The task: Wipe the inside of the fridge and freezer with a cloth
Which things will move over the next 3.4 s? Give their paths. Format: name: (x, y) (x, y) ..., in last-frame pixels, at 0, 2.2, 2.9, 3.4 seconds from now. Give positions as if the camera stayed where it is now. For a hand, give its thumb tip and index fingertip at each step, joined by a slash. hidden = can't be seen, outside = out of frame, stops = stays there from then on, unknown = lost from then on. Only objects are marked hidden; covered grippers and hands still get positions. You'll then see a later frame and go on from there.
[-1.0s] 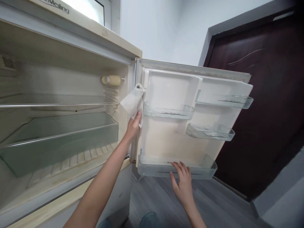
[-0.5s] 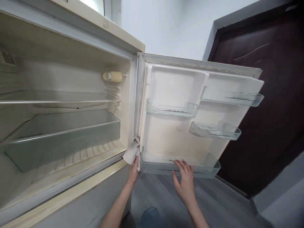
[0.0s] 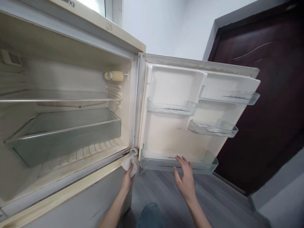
white cloth: (131, 162) (237, 165) (265, 75) (249, 113)
white fridge door with clear shelves: (189, 116) (171, 113) (174, 112) (176, 111)
left hand: (133, 167)/(131, 162) (228, 151)/(231, 156) (187, 161)/(184, 164) (187, 161)/(183, 165)
right hand: (178, 169)/(177, 160) (252, 162)/(241, 159) (272, 73)/(255, 75) (243, 118)/(240, 116)

